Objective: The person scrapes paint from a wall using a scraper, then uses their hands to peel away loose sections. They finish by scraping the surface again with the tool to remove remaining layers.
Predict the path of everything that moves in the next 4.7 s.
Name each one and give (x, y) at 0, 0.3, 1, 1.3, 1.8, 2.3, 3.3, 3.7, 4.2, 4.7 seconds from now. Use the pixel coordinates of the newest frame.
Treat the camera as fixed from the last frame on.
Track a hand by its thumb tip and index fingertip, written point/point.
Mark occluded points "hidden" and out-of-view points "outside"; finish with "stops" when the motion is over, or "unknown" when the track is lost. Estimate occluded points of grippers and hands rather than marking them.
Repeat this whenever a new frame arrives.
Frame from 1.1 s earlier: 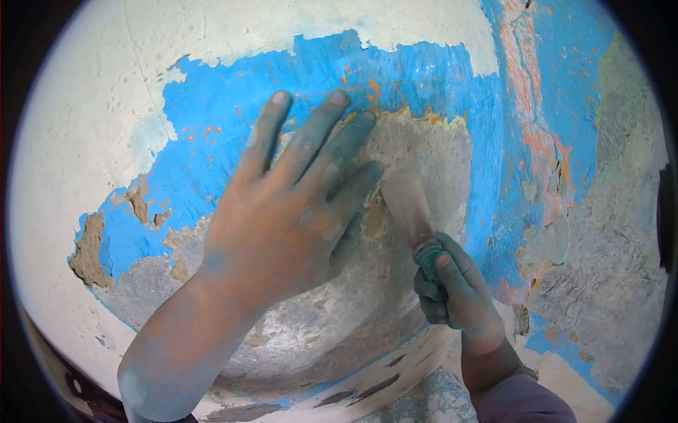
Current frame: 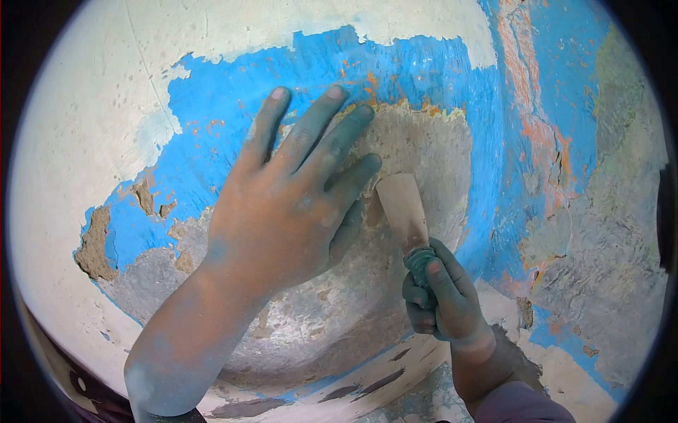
metal paint scraper with green handle: (416, 244) (396, 261) (377, 265) (380, 268) (385, 262) (379, 249) (378, 271) (382, 254) (382, 244) (353, 201)
left hand: (337, 204)/(361, 170) (336, 211)/(363, 164) (353, 233)/(364, 216) (353, 239)/(367, 214) (348, 237)/(367, 211) (348, 218)/(368, 191) (341, 232)/(369, 201) (344, 238)/(370, 206) (360, 257)/(374, 211) (379, 209)/(368, 194)
right hand: (434, 257)/(411, 253) (417, 276)/(391, 264) (402, 272)/(354, 271) (406, 272)/(358, 272) (409, 266)/(369, 272) (396, 261)/(352, 261) (399, 271)/(353, 274) (382, 277)/(364, 278) (404, 292)/(398, 214) (388, 273)/(386, 203)

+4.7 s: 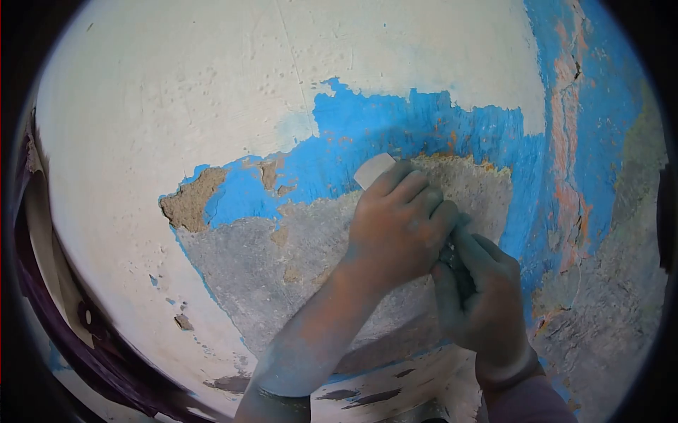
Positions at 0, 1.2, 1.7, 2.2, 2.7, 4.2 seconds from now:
metal paint scraper with green handle: (429, 221) (444, 251) (443, 244) (437, 238) (431, 241) (395, 278)
left hand: (442, 231)/(439, 219) (465, 237)/(452, 237) (451, 235)/(450, 232) (453, 232)/(447, 228) (443, 238)/(444, 229) (410, 269)/(410, 264)
right hand: (443, 273)/(451, 227) (451, 286)/(459, 242) (452, 294)/(463, 247) (444, 292)/(458, 240) (432, 297)/(446, 250) (396, 337)/(406, 291)

